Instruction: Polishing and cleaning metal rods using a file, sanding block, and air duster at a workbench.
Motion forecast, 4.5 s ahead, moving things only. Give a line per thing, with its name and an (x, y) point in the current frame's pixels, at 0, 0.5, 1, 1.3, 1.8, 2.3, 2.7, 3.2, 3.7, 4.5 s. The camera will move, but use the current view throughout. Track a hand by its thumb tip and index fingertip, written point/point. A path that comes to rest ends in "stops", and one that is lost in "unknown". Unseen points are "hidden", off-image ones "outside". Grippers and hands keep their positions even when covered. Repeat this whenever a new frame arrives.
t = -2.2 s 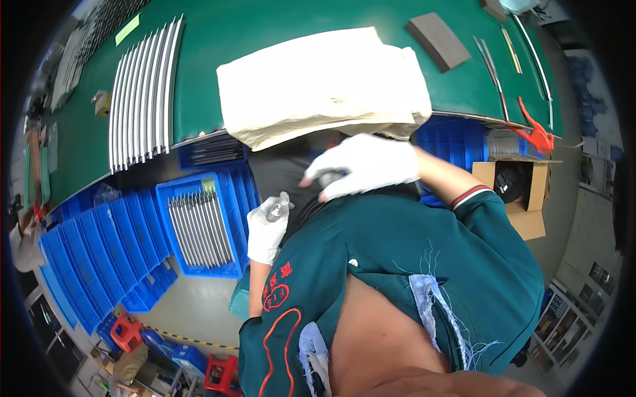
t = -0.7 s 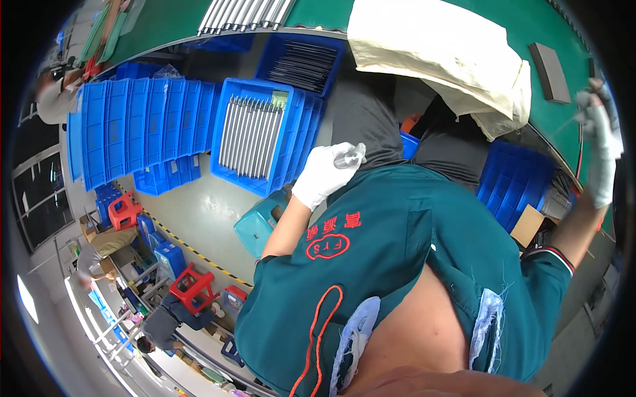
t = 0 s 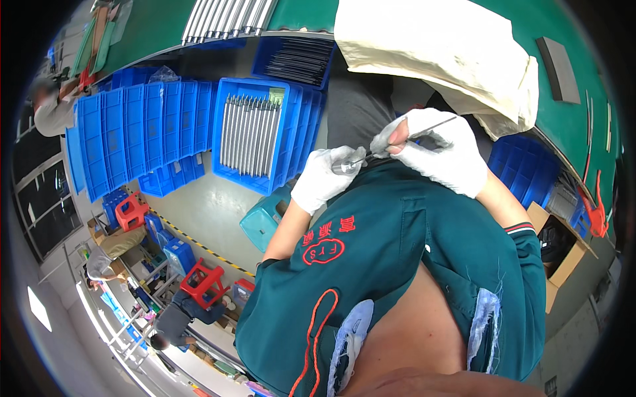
silver metal rod: (345, 166) (347, 166) (348, 167) (348, 168) (348, 168) (349, 166) (350, 166) (360, 163) (355, 153) (329, 159)
thin needle file: (412, 136) (435, 157) (431, 161) (424, 158) (435, 166) (475, 173) hidden hidden hidden hidden
red air duster gun: (596, 213) (596, 213) (596, 213) (596, 213) (596, 213) (596, 213) (596, 213) (596, 213) (596, 213) (452, 177)
left hand: (358, 161)/(357, 158) (363, 162)/(358, 160) (364, 163)/(361, 160) (364, 163)/(361, 162) (367, 160)/(360, 163) (368, 160)/(364, 162) (372, 157)/(368, 164) (379, 156)/(373, 164) (374, 150)/(369, 154) (346, 151)/(331, 156)
right hand: (393, 153)/(387, 138) (405, 167)/(401, 161) (408, 170)/(405, 166) (403, 170)/(398, 166) (410, 176)/(409, 169) (438, 174)/(437, 170) unknown

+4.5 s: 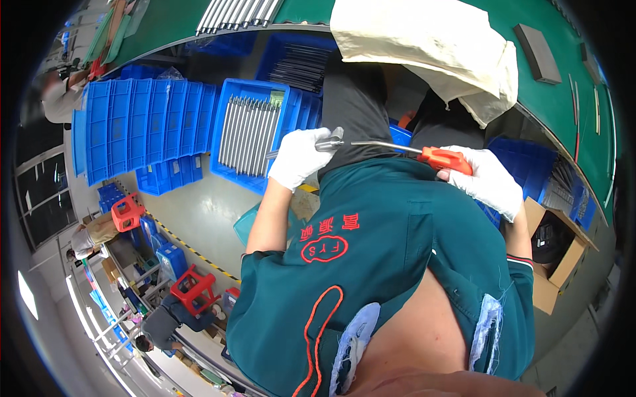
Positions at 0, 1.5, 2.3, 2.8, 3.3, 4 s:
silver metal rod: (323, 146) (345, 134) (353, 142) (333, 145) (328, 148) (334, 151)
red air duster gun: (442, 159) (614, 204) (594, 193) stops
left hand: (340, 138)/(326, 144) (360, 132)/(352, 137) (364, 139)/(355, 145) (347, 151)/(343, 139) (344, 146)/(337, 136) (343, 157)/(340, 150)
right hand: (441, 179)/(437, 159) (607, 195)/(601, 186) (469, 140)/(462, 131) (340, 148)/(329, 133) (337, 150)/(320, 136) (340, 154)/(328, 143)

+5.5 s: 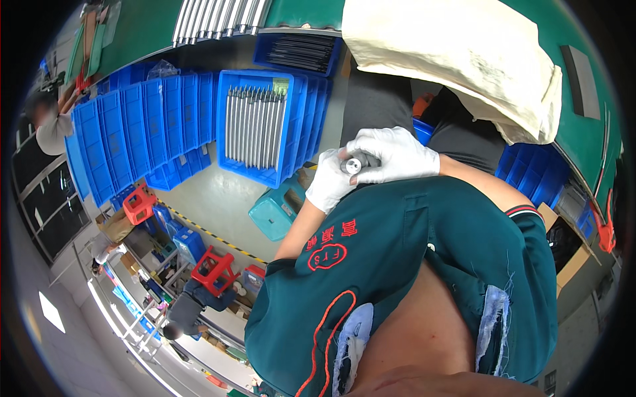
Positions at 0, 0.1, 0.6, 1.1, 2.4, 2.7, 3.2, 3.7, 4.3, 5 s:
silver metal rod: (353, 165) (354, 165) (355, 165) (358, 165) (357, 166) (358, 164) (357, 161) (364, 144) (370, 147) (385, 172)
left hand: (365, 173)/(363, 156) (365, 169)/(362, 155) (369, 170)/(367, 157) (371, 171)/(364, 162) (368, 173)/(366, 164) (369, 173)/(368, 164) (372, 173)/(367, 164) (381, 142)/(374, 151) (385, 147)/(380, 153) (402, 173)/(399, 169)

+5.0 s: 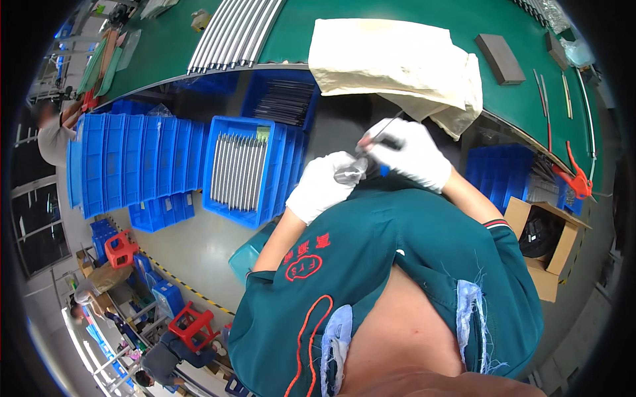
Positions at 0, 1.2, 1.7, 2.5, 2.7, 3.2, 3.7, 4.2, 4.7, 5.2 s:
silver metal rod: (348, 175) (335, 178) (331, 183) (330, 185) (332, 185) (332, 182) (337, 180) (335, 180) (336, 179) (332, 184)
thin needle file: (381, 132) (393, 151) (395, 155) (408, 148) (392, 158) (399, 137) (390, 136) (396, 142) (394, 163) (402, 156)
left hand: (362, 173)/(360, 172) (348, 174)/(340, 176) (348, 170)/(335, 181) (342, 179)/(333, 181) (349, 173)/(339, 181) (347, 174)/(339, 179) (347, 177)/(344, 176) (347, 177)/(345, 174) (350, 176)/(345, 174) (347, 174)/(338, 179)
right hand: (373, 150)/(370, 145) (375, 174)/(374, 163) (374, 180)/(368, 169) (381, 179)/(381, 168) (374, 180)/(374, 171) (375, 164)/(372, 155) (369, 161)/(367, 152) (372, 165)/(372, 157) (371, 171)/(369, 167) (378, 175)/(378, 163)

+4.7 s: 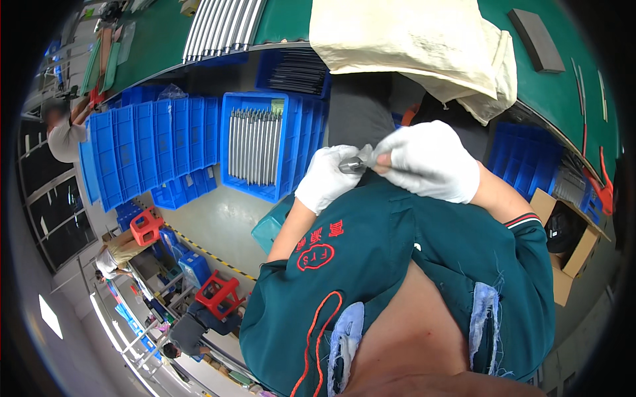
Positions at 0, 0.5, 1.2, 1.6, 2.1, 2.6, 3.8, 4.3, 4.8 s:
silver metal rod: (351, 165) (346, 171) (340, 175) (341, 174) (344, 175) (349, 177) (352, 163) (356, 156) (317, 102)
thin needle file: (407, 173) (418, 167) (407, 140) (425, 153) (426, 162) (418, 180) (559, 120) hidden hidden
left hand: (365, 162)/(360, 159) (361, 160)/(353, 166) (367, 164)/(364, 154) (354, 171)/(363, 154) (360, 176)/(368, 158) (363, 182)/(368, 163) (366, 164)/(371, 155) (379, 148)/(376, 143) (323, 105)/(322, 100)
right hand: (383, 171)/(382, 165) (391, 176)/(391, 165) (385, 156)/(385, 145) (391, 169)/(389, 159) (395, 178)/(390, 169) (394, 186)/(387, 182) (547, 118)/(556, 105) unknown

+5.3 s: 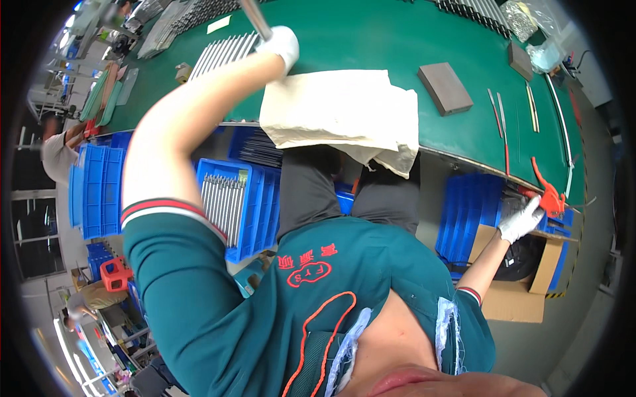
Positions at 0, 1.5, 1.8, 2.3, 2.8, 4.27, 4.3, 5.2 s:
silver metal rod: (255, 18) (282, 204) (281, 204) (281, 206) (289, 203) (276, 208) (277, 208) (288, 208)
red air duster gun: (550, 198) (347, 210) (349, 215) (353, 217) (513, 182) (494, 168) stops
left hand: (270, 60)/(272, 56) (291, 203)/(287, 202) (293, 197)/(282, 204) (291, 201)/(284, 207) (306, 200)/(295, 213) (292, 213)/(291, 203) (292, 214)/(291, 202) (298, 219)/(292, 209)
right hand: (539, 196)/(539, 193) (350, 225)/(350, 208) (353, 226)/(352, 210) (357, 227)/(354, 213) (497, 187)/(499, 178) (277, 212)/(268, 202) (277, 211)/(268, 202) (284, 212)/(280, 198)

